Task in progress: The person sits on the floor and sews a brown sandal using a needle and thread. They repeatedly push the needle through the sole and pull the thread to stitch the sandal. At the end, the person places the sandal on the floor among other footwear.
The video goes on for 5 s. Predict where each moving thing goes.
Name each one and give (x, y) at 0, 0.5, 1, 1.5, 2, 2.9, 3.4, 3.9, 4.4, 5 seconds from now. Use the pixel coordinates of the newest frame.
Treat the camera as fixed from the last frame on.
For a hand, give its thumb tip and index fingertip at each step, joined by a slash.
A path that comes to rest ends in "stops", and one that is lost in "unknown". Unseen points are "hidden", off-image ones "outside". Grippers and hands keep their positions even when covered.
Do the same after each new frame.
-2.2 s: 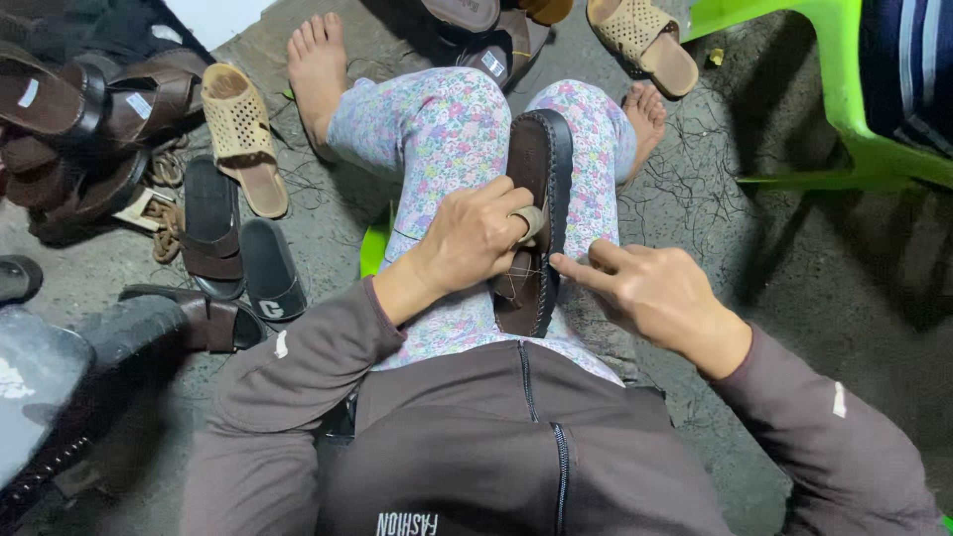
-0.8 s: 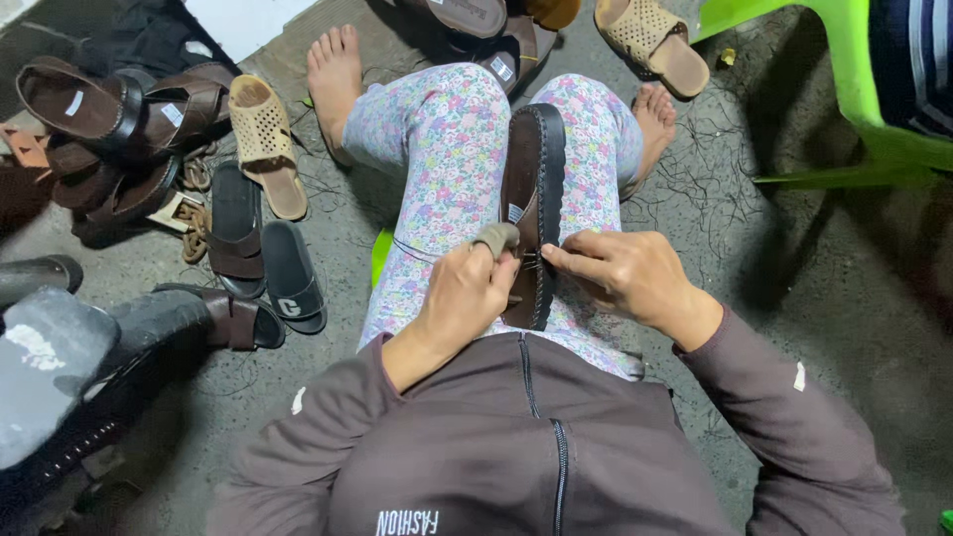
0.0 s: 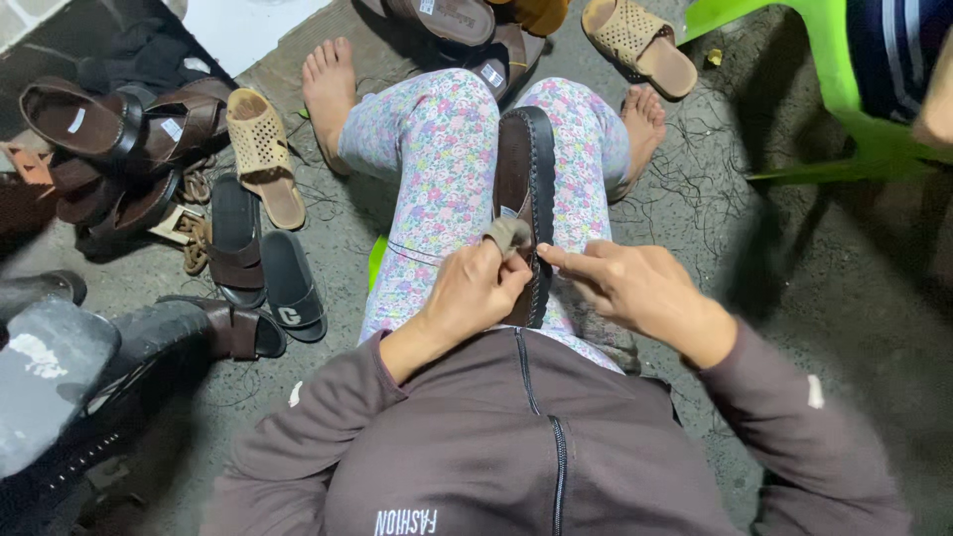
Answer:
wooden-handled stitching awl: (560, 265) (632, 273) (597, 283) (536, 326) (550, 292) (570, 246) (600, 245) (592, 247) (620, 260) (569, 269)
black sewing thread: (417, 253) (423, 246) (425, 249) (425, 257) (429, 255) (405, 285) (536, 237) (532, 229) (378, 279) (433, 275)
left hand: (527, 272)/(518, 261) (506, 278)/(512, 278) (503, 287)/(483, 295) (526, 289)/(521, 303) (518, 283)/(511, 296) (492, 328)/(480, 333) (548, 118)/(562, 149) (558, 47)/(571, 84) (187, 264)/(235, 284) (518, 252)/(503, 224)
right hand: (579, 274)/(549, 256) (606, 294)/(593, 256) (557, 287)/(559, 278) (535, 328)/(526, 312) (559, 305)/(552, 291) (559, 250)/(558, 240) (560, 264)/(555, 257) (558, 265)/(557, 269) (615, 269)/(597, 228) (573, 274)/(548, 247)

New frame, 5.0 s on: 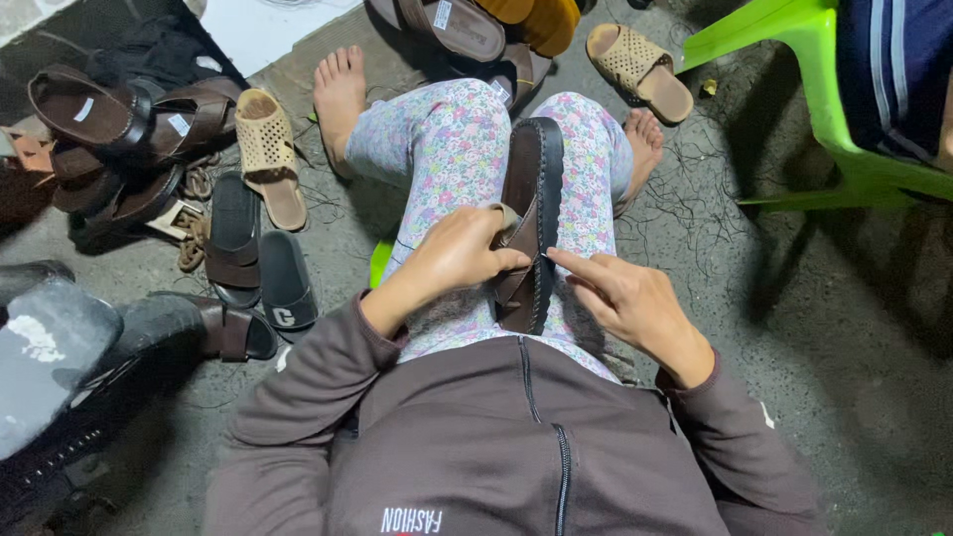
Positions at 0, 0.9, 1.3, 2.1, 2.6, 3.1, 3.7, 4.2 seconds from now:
wooden-handled stitching awl: (572, 277) (571, 265) (566, 262) (553, 260) (553, 259) (550, 260) (575, 267) (650, 276)
black sewing thread: (439, 275) (514, 274) (510, 271) (416, 251) (412, 250) (414, 253) (422, 246) (421, 237)
left hand: (523, 257)/(508, 231) (508, 229)/(499, 237) (509, 224)/(499, 233) (516, 267)/(506, 274) (519, 263)/(523, 262) (511, 265)/(491, 273) (530, 265)/(525, 245) (509, 261)/(520, 250)
right hand: (575, 282)/(552, 254) (586, 275)/(555, 248) (591, 268)/(554, 251) (559, 264)/(547, 261) (561, 261)/(546, 260) (556, 261)/(539, 259) (589, 272)/(556, 256) (622, 296)/(599, 255)

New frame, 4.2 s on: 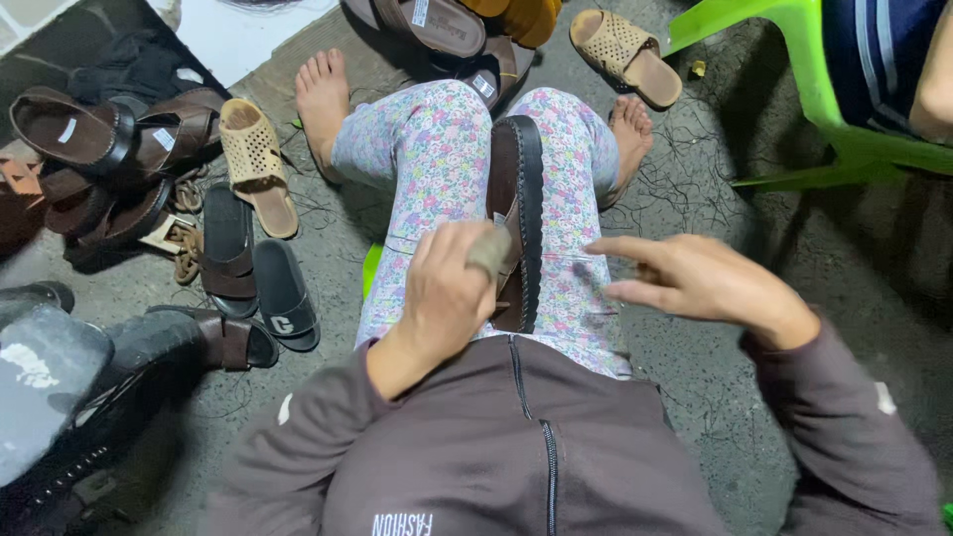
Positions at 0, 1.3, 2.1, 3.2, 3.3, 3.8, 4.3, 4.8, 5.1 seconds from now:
brown leather thong sandal: (515, 220) (513, 219) (513, 225) (512, 226) (512, 226) (512, 226) (512, 226) (512, 226) (561, 195)
wooden-handled stitching awl: (637, 270) (551, 284) (904, 290) (555, 264) (561, 250) (576, 251) (571, 249) (589, 150) (684, 135)
black sewing thread: (405, 243) (423, 252) (770, 224) (403, 291) (497, 296) (530, 219) (523, 212) hidden hidden
left hand: (494, 262)/(504, 251) (475, 304)/(465, 307) (492, 287)/(474, 256) (498, 346)/(497, 353) (488, 374)/(501, 379) (532, 81)/(546, 116) (516, 12)/(529, 47) (417, 326)/(430, 337) (387, 351)/(391, 353)
right hand: (609, 292)/(586, 251) (524, 286)/(509, 273) (919, 283)/(898, 295) (525, 269)/(523, 262) (525, 258)/(525, 253) (539, 260)/(541, 257) (536, 257)/(544, 264) (539, 157)/(557, 117) (619, 140)/(659, 66)

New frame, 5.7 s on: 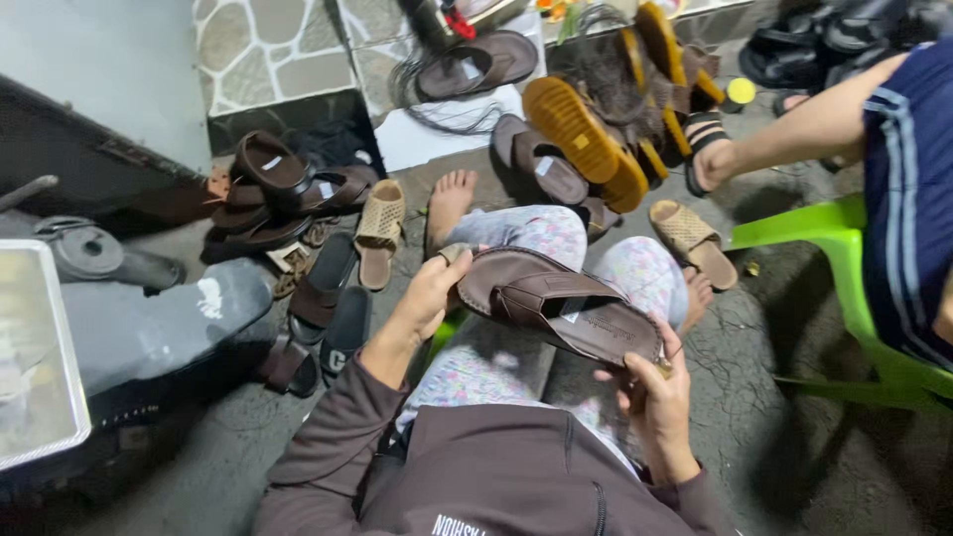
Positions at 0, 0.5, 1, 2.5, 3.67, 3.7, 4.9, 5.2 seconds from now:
brown leather thong sandal: (554, 305) (541, 304) (541, 302) hidden (408, 194) stops
wooden-handled stitching awl: (661, 366) (638, 361) (638, 358) (648, 320) (622, 323) (623, 325) (718, 260) (706, 286)
brown leather thong sandal: (539, 161) (539, 161) (539, 161) (539, 161) (539, 161) (539, 161) (649, 241) (641, 253)
left hand: (470, 253)/(486, 246) (457, 237)/(473, 234) (454, 234)/(468, 231) unknown
right hand: (628, 356)/(651, 315) (609, 350)/(622, 332) (611, 349)/(623, 332) (618, 307)/(622, 285) (592, 317)/(596, 293) (592, 318)/(596, 294) (684, 238)/(737, 214) (679, 264)/(718, 244)

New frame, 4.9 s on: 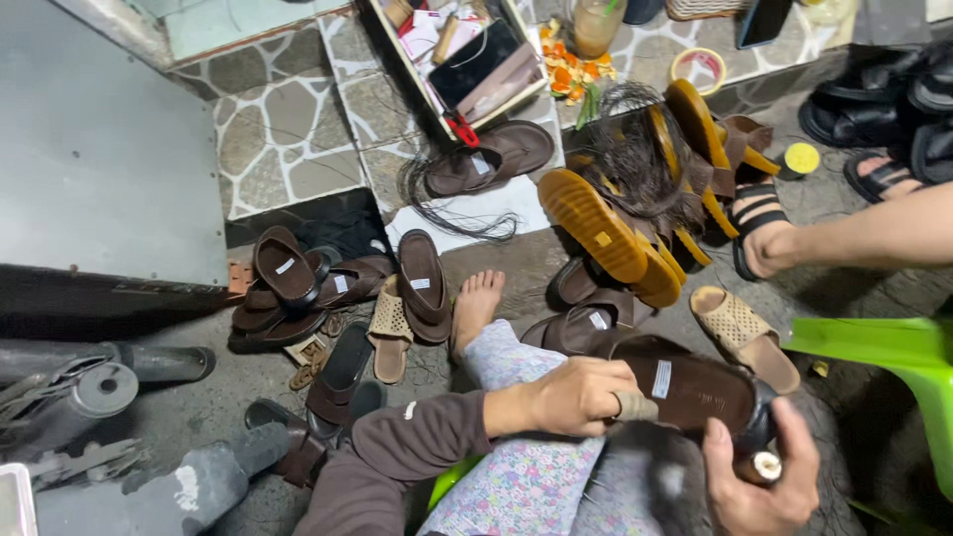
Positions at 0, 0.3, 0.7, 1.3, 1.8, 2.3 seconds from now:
wooden-handled stitching awl: (764, 466) (751, 476) (726, 459) (745, 468) (682, 511) outside
brown leather thong sandal: (682, 387) (674, 389) (661, 401) (675, 403) (618, 515) (603, 510)
left hand: (623, 415)/(651, 405) (551, 270)/(555, 270) (528, 176)/(526, 164) (462, 353)/(465, 345) (424, 438)/(430, 422) outside
right hand: (719, 422)/(789, 406) (717, 437)/(766, 418) (690, 426)/(724, 408) (712, 429)/(746, 413) (649, 504)/(650, 461) outside

